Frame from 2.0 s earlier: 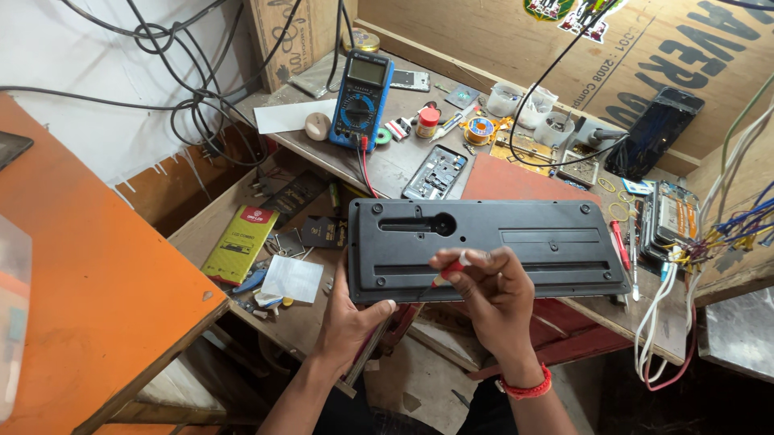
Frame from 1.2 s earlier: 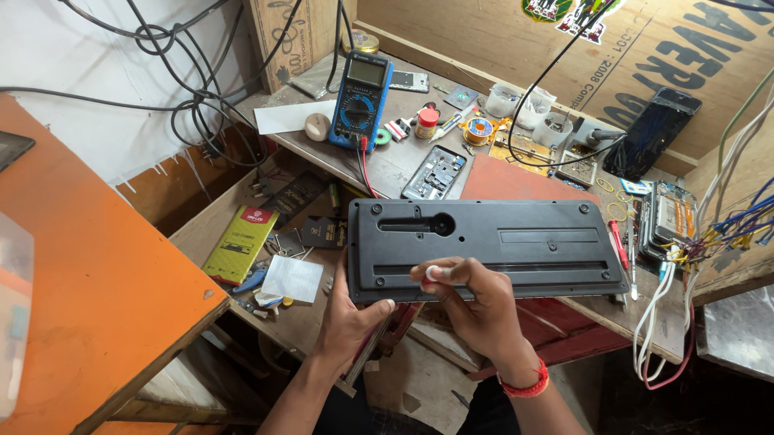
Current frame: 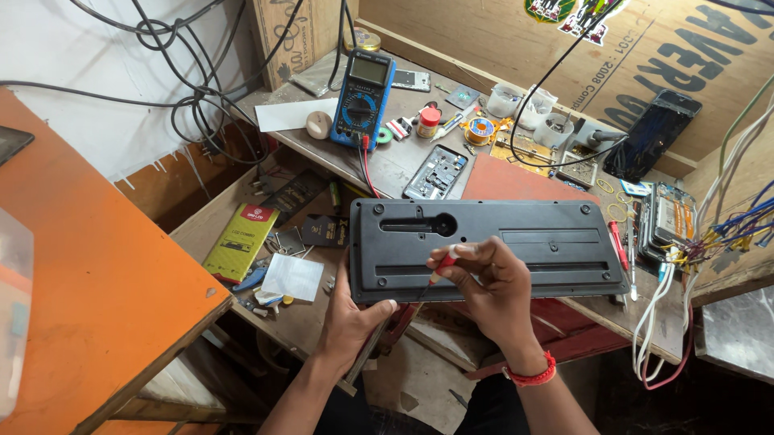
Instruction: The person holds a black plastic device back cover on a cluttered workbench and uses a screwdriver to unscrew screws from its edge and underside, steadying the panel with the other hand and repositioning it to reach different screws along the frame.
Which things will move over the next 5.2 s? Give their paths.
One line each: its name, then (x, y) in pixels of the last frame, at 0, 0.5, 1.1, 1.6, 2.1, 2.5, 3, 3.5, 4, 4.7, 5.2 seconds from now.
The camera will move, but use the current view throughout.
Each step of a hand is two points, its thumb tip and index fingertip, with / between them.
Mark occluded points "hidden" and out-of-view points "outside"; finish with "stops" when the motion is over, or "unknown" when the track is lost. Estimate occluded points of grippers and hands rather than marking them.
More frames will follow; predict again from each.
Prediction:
small red screwdriver: (441, 267) (452, 272) (457, 299) (444, 281) (455, 263) (429, 217) (379, 216) (378, 218) (376, 217) (367, 223) (364, 218)
left hand: (392, 303)/(369, 247) (389, 304)/(368, 244) (390, 302)/(368, 243) (391, 301)/(367, 239) (392, 301)/(368, 242) (390, 291)/(366, 237) (392, 292)/(354, 236) stops
right hand: (445, 267)/(458, 258) (455, 276)/(478, 266) (462, 303)/(483, 302) (449, 281)/(457, 277) (458, 267)/(480, 253) (432, 219)/(461, 198) (380, 216)/(396, 196) (377, 224)/(392, 202) (375, 219)/(390, 199) (365, 228)/(376, 211) (363, 224)/(376, 207)

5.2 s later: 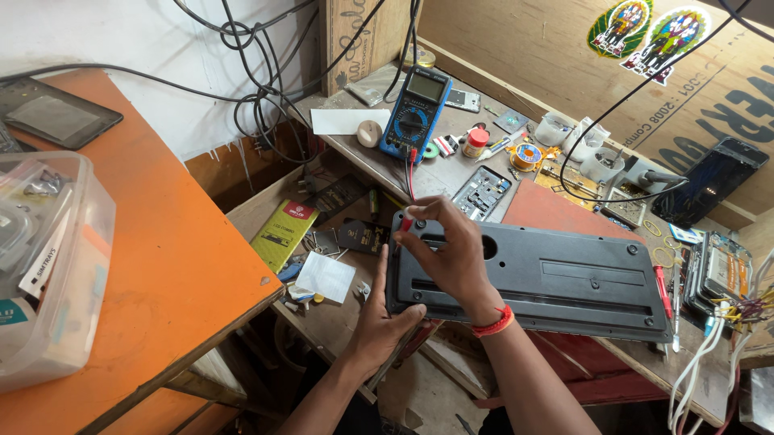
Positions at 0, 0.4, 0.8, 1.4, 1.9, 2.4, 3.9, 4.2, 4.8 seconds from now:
right hand: (401, 234)/(417, 219) (392, 236)/(404, 223) (386, 232)/(407, 223) (396, 231)/(411, 221) stops

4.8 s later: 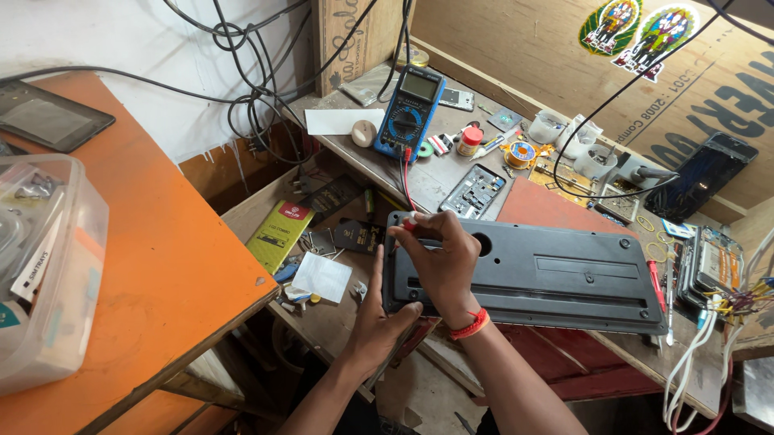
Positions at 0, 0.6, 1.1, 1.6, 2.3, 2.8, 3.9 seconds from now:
black plastic keyboard: (521, 272) (521, 272) (522, 273) (515, 277) (496, 280) (496, 282) (497, 274)
small red screwdriver: (405, 228) (400, 230) (398, 242) (488, 244) (630, 281) (627, 288) (615, 284)
left hand: (416, 307)/(381, 247) (417, 306)/(382, 247) (415, 309)/(380, 249) (411, 314)/(373, 254) (415, 329)/(365, 261) (413, 328)/(370, 261) (434, 338)/(415, 247)
right hand: (395, 228)/(417, 222) (397, 232)/(413, 226) (388, 242)/(410, 236) (497, 238)/(520, 232) (646, 276)/(677, 283) (630, 286)/(667, 293) (613, 280)/(642, 292)

